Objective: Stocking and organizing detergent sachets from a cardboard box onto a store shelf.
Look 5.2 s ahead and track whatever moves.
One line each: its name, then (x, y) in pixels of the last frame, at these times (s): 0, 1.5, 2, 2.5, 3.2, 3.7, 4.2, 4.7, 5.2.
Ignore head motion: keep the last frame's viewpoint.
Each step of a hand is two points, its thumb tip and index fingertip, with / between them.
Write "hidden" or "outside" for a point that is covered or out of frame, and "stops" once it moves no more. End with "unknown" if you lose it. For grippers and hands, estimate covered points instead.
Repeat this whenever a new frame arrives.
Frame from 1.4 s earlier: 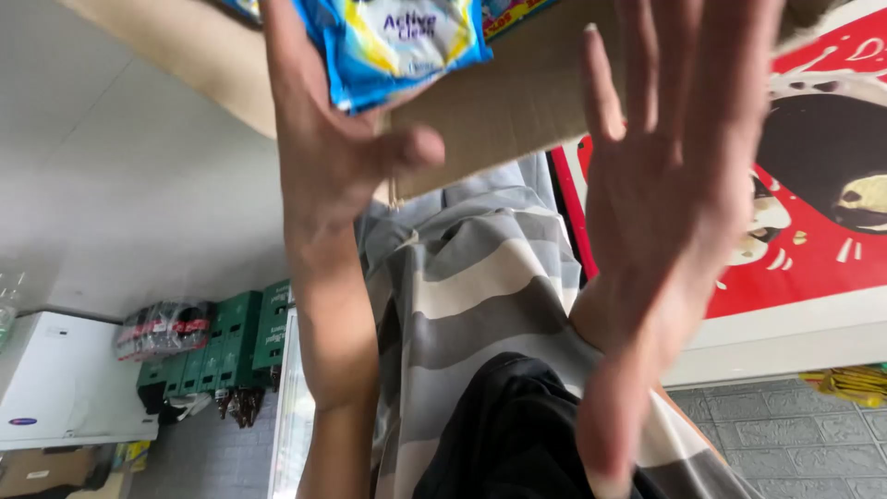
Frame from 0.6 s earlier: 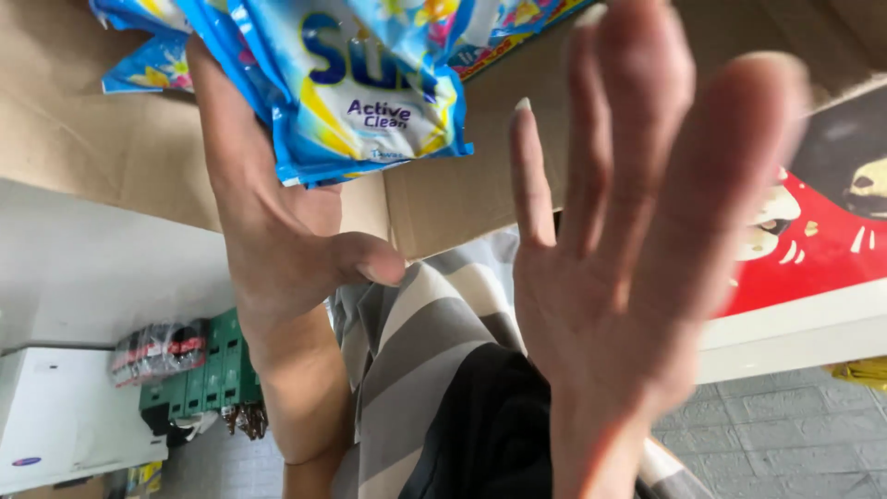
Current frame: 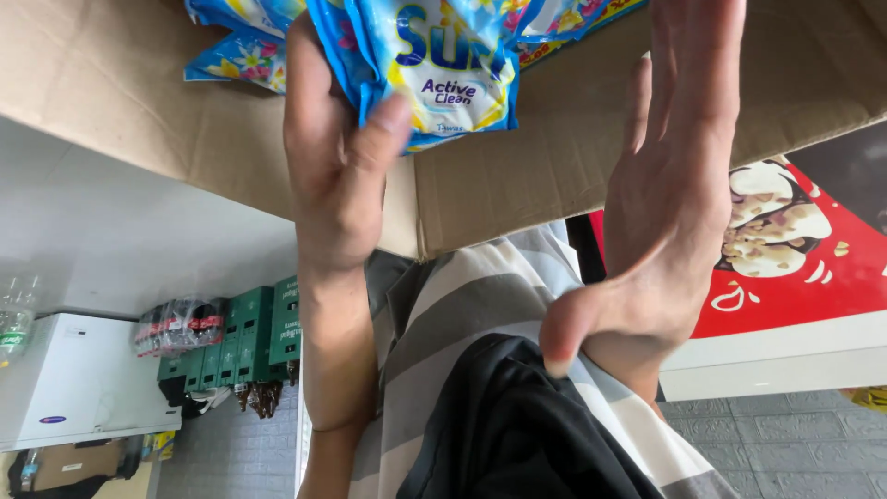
red cloth: hidden (527, 17) outside outside hidden hidden hidden hidden hidden
blue Surf detergent sachet: (437, 67) hidden (554, 92) outside hidden hidden hidden hidden hidden
left hand: (421, 118)/(358, 40) (526, 40)/outside (510, 136)/(480, 56) (843, 148)/outside unknown
right hand: (774, 170)/outside (611, 93)/outside outside outside unknown

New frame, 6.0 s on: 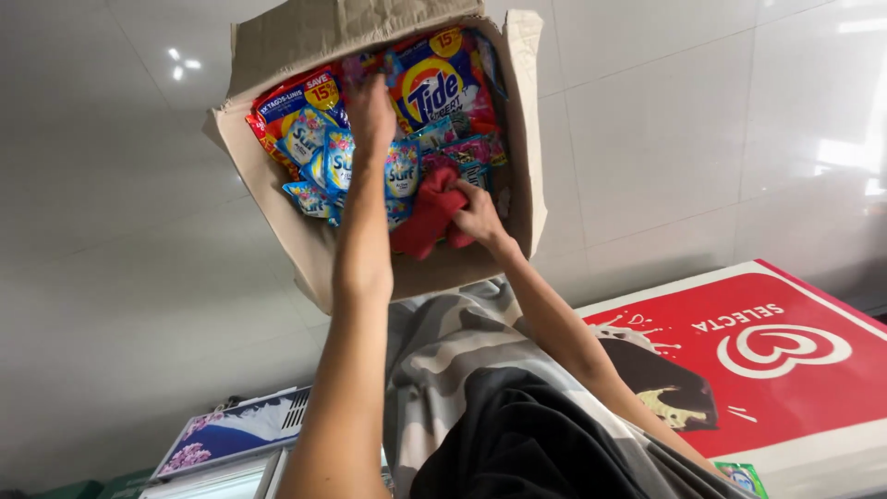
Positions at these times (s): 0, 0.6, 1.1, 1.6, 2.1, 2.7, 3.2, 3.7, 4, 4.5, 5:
red cloth: (432, 212) (338, 221) (406, 258) (387, 371) (496, 184) (371, 303) (487, 204) (480, 146) (457, 123) (430, 125) (491, 148)
blue Surf detergent sachet: (374, 69) (380, 109) (388, 164) (350, 176) (419, 227) (421, 136) (422, 94) (455, 26) stops
blue Surf detergent sachet: (435, 134) (435, 134) (435, 134) (435, 134) (435, 134) (435, 134) (435, 134) (435, 134) (407, 128) (367, 119) (364, 100)
left hand: (382, 91)/(382, 74) (360, 172)/(387, 133) (391, 163)/(392, 121) (355, 175)/(367, 140) (402, 214)/(398, 165) (333, 196)/(360, 174) (390, 97)/(395, 94) (394, 103)/(381, 81) (393, 120)/(389, 118) (424, 131)/(424, 113) (407, 110)/(405, 113)
right hand: (458, 211)/(450, 188) (352, 214)/(357, 152) (435, 169)/(438, 128) (435, 262)/(440, 206) (503, 125)/(491, 94) (366, 295)/(384, 231) (488, 191)/(505, 156) (487, 146)/(497, 112) (467, 120)/(474, 85) (443, 123)/(452, 86) (495, 141)/(512, 110)

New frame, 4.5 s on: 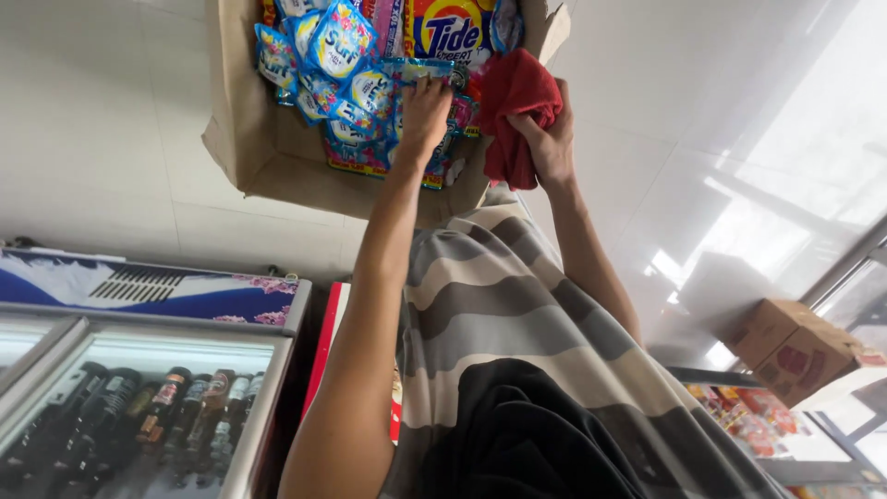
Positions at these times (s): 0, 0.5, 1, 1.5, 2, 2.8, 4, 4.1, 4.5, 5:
red cloth: (516, 111) (536, 154) (509, 125) (594, 66) (504, 139) (635, 164) (305, 298) (327, 241) (346, 257) (307, 263)
blue Surf detergent sachet: (423, 73) (435, 55) (468, 110) (517, 240) (456, 145) (537, 97) hidden hidden hidden hidden
left hand: (437, 107)/(445, 91) (433, 80)/(430, 82) (460, 102)/(474, 57) (476, 168)/(490, 115) (430, 96)/(462, 90) (530, 90)/(513, 28) (276, 311)/(220, 260) (308, 245)/(274, 205) (258, 344)/(261, 249) (312, 291)/(218, 251)
right hand: (512, 113)/(528, 84) (536, 149)/(556, 128) (497, 165)/(542, 107) (622, 65)/(624, 26) (496, 179)/(538, 118) (668, 167)/(653, 155) (372, 318)/(391, 281) (370, 283)/(383, 216) (452, 207)/(449, 199) (426, 231)/(403, 185)

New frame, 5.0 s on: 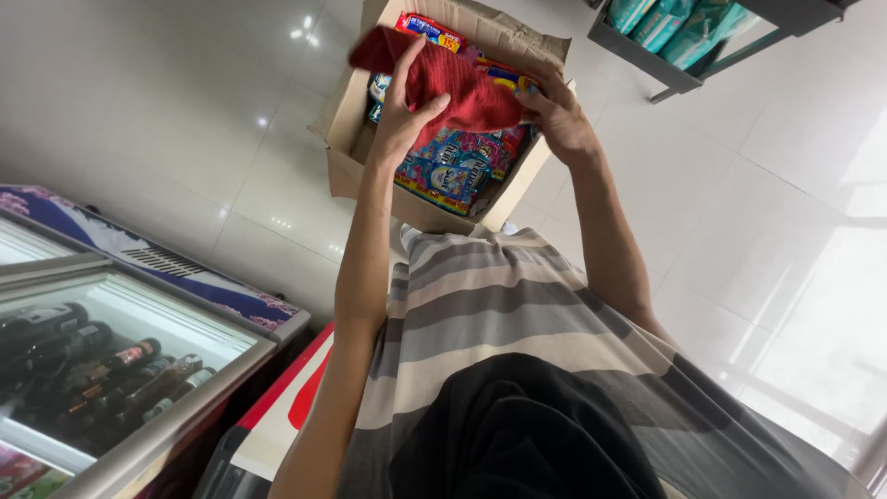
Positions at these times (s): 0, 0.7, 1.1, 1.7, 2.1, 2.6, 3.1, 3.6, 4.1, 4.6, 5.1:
red cloth: (450, 86) (469, 95) (460, 101) (466, 66) (437, 79) (462, 113) (449, 108) (448, 118) (483, 172) (527, 138) (536, 150)
left hand: (447, 98)/(425, 40) (423, 90)/(406, 69) (428, 79)/(428, 61) (462, 84)/(458, 53) (390, 53)/(409, 41) (443, 79)/(461, 78) (438, 103)/(428, 72) (440, 93)/(438, 77) (467, 129)/(483, 121) (512, 120)/(525, 117) (535, 165)/(541, 137)
right hand: (522, 98)/(519, 69) (528, 84)/(531, 65) (496, 86)/(500, 51) (447, 106)/(477, 43) (464, 157)/(476, 84) (467, 130)/(462, 108) (458, 89)/(465, 26) (445, 168)/(418, 66) (509, 186)/(447, 143) (533, 151)/(520, 107) (541, 193)/(515, 130)

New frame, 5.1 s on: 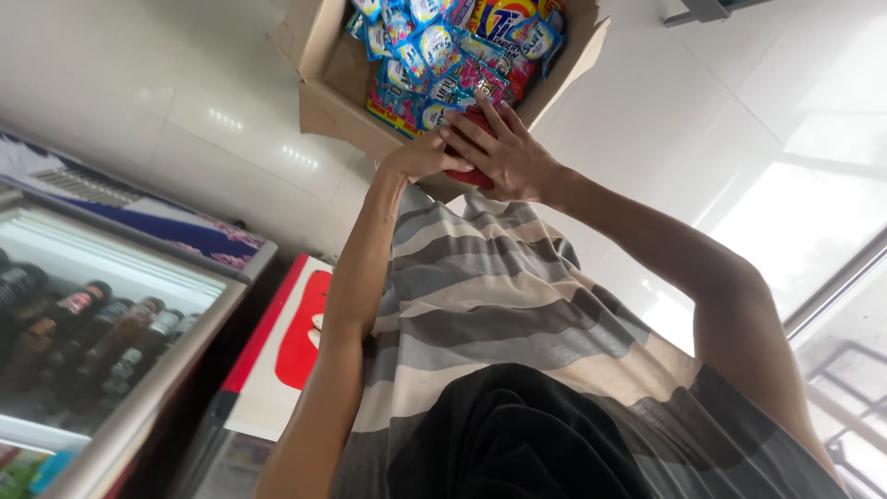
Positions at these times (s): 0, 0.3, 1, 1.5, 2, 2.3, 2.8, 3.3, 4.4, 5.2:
red cloth: (471, 150) (486, 121) (471, 34) (445, 12) (328, 48) (311, 92) (374, 58) (346, 85) (562, 52) (418, 74)
blue Surf detergent sachet: hidden hidden (390, 67) (407, 65) (307, 65) (295, 103) (349, 57) (326, 85) hidden hidden
blue Surf detergent sachet: hidden hidden hidden hidden hidden hidden hidden hidden (415, 65) (383, 48)
left hand: (470, 166)/(479, 128) (489, 128)/(477, 91) (392, 41)/(369, 49) (394, 74)/(374, 66) (309, 75)/(318, 33) (300, 95)/(309, 60) (334, 59)/(314, 39) (330, 87)/(345, 69) (443, 73)/(438, 76) (371, 70)/(367, 29)
right hand: (474, 202)/(444, 130) (492, 150)/(474, 87) (475, 61)/(470, 1) (447, 37)/outside (346, 69)/(315, 2) (334, 106)/(299, 53) (366, 61)/(334, 34) (352, 109)/(341, 60) (562, 63)/(552, 41) (429, 90)/(408, 43)

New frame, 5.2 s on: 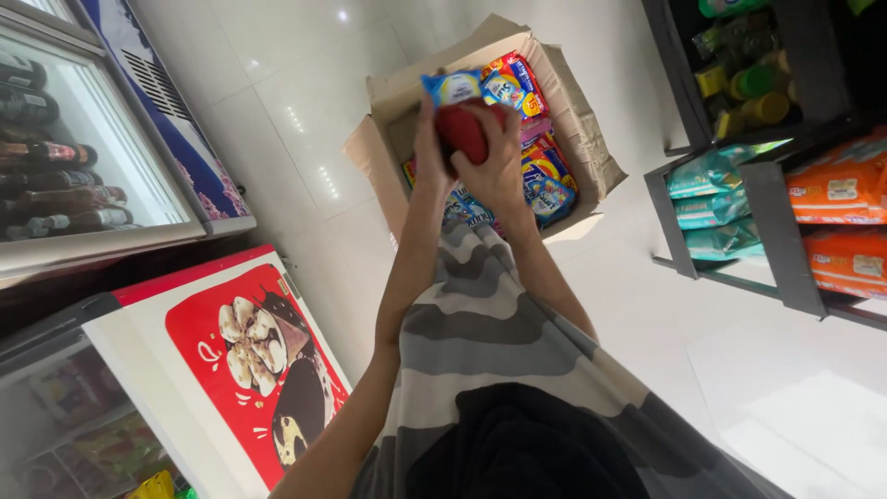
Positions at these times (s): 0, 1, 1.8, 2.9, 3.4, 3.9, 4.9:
red cloth: (466, 130) (468, 58) (594, 186) (464, 81) outside outside (580, 196)
blue Surf detergent sachet: (455, 91) (434, 91) (525, 126) hidden hidden hidden hidden
blue Surf detergent sachet: hidden hidden (437, 124) (447, 125) outside outside (529, 164)
left hand: (433, 97)/(455, 73) (416, 63)/(457, 56) (454, 128)/(435, 121) (442, 117)/(450, 98) (387, 14)/outside outside (521, 161)/(512, 143)
right hand: (464, 150)/(476, 102) (438, 77)/(475, 35) (583, 188)/(602, 179) (455, 97)/(477, 54) (408, 11)/outside (443, 3)/outside (575, 200)/(579, 190)

